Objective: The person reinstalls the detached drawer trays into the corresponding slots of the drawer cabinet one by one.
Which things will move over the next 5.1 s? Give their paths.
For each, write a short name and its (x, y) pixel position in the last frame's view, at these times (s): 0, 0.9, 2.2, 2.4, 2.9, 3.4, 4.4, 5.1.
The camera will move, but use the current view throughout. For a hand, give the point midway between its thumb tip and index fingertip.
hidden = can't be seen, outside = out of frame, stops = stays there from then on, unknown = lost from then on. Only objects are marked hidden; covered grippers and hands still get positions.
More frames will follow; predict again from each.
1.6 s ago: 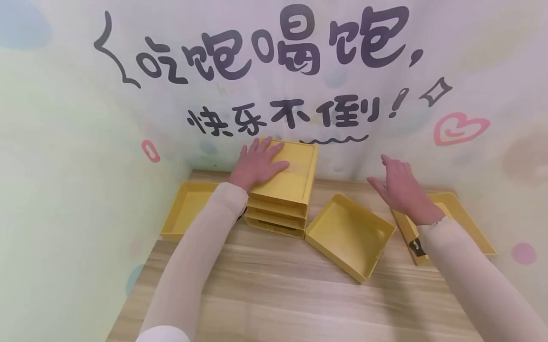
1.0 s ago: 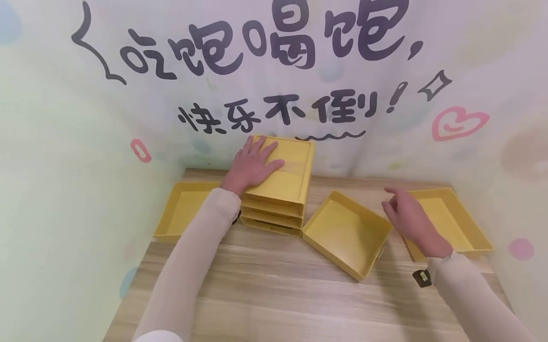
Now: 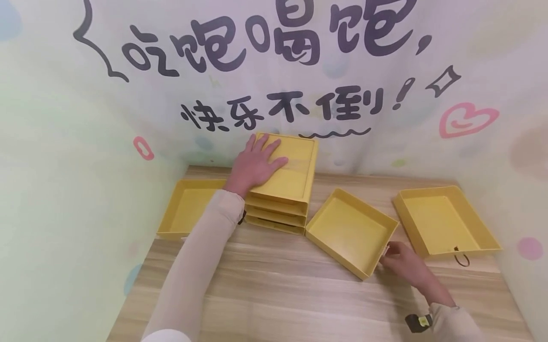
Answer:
yellow drawer cabinet: (280, 181) (280, 183) (281, 182) (280, 182) (284, 181) (289, 181) (300, 181) (300, 181)
yellow drawer tray with white pull tab: (352, 233) (352, 233) (365, 239) (367, 239) (368, 240) (368, 241) (362, 247) (357, 244)
right hand: (381, 250) (382, 252) (400, 253) (403, 254) (404, 255) (405, 257) (400, 259) (393, 257)

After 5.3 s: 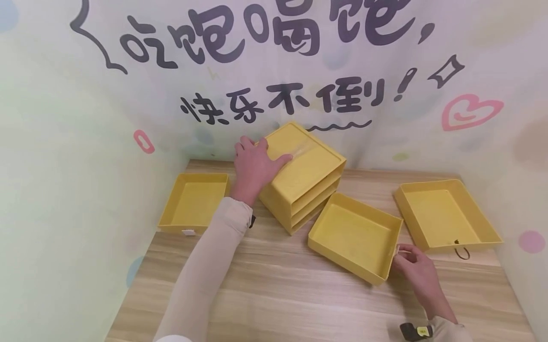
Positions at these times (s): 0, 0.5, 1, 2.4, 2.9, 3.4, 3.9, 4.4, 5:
yellow drawer tray with white pull tab: (355, 237) (350, 236) (344, 234) (336, 231) (334, 229) (332, 228) (331, 228) (329, 227) (323, 223)
right hand: (392, 251) (386, 249) (378, 247) (364, 246) (360, 247) (356, 246) (355, 245) (349, 242) (337, 234)

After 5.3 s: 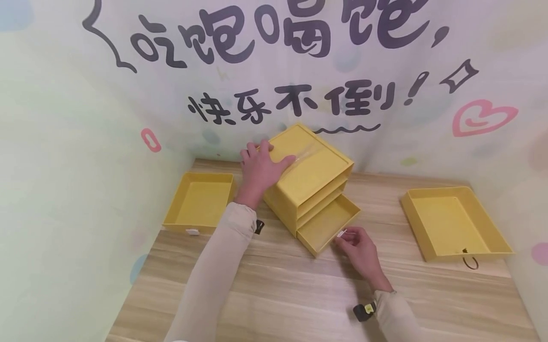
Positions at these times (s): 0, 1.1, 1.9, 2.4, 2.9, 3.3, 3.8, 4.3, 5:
yellow drawer tray with white pull tab: (327, 225) (321, 221) (320, 219) stops
right hand: (339, 235) (327, 225) (322, 221) (320, 219) (317, 216) (317, 217) (349, 214) (415, 213) (474, 246)

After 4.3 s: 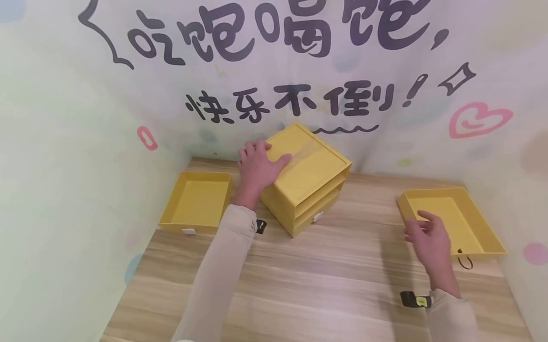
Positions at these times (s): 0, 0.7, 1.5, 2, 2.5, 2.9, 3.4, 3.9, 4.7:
yellow drawer tray with dark loop handle: (450, 222) (450, 222) (449, 224) (448, 222) (447, 222) (450, 222) (454, 223) (444, 226) (439, 226)
right hand: (412, 214) (470, 247) (461, 257) (459, 258) (456, 257) (466, 257) (473, 256) (469, 256) (474, 258)

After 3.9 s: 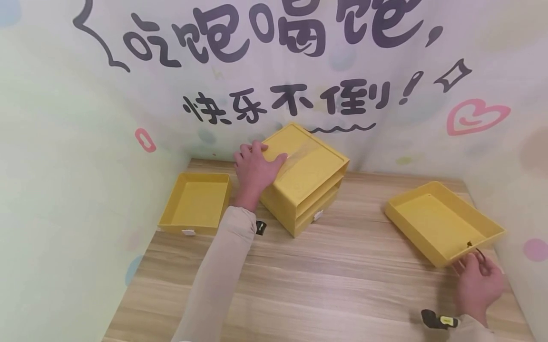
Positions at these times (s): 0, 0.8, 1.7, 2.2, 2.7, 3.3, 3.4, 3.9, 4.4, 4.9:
yellow drawer tray with dark loop handle: (443, 223) (438, 223) (419, 212) (401, 207) (388, 205) (379, 207) (377, 208) (369, 212) (364, 217) (359, 216)
right hand: (469, 252) (474, 255) (461, 240) (443, 232) (430, 227) (420, 230) (419, 230) (411, 233) (406, 236) (399, 232)

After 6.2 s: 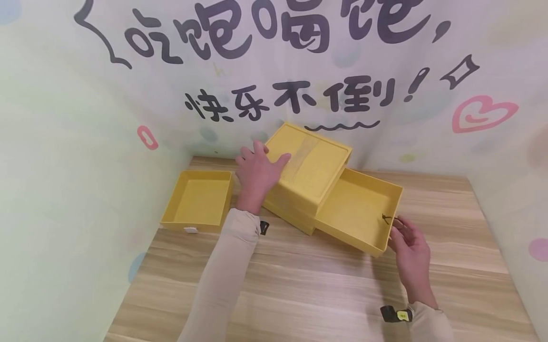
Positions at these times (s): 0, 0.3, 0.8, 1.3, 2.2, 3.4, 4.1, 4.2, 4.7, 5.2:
yellow drawer tray with dark loop handle: (355, 211) (354, 209) (352, 209) (350, 208) (345, 206) (337, 200) (336, 199) (335, 198) (333, 196) (331, 195)
right hand: (391, 222) (387, 220) (384, 218) (382, 218) (366, 216) (346, 207) (343, 204) (341, 203) (337, 201) (335, 200)

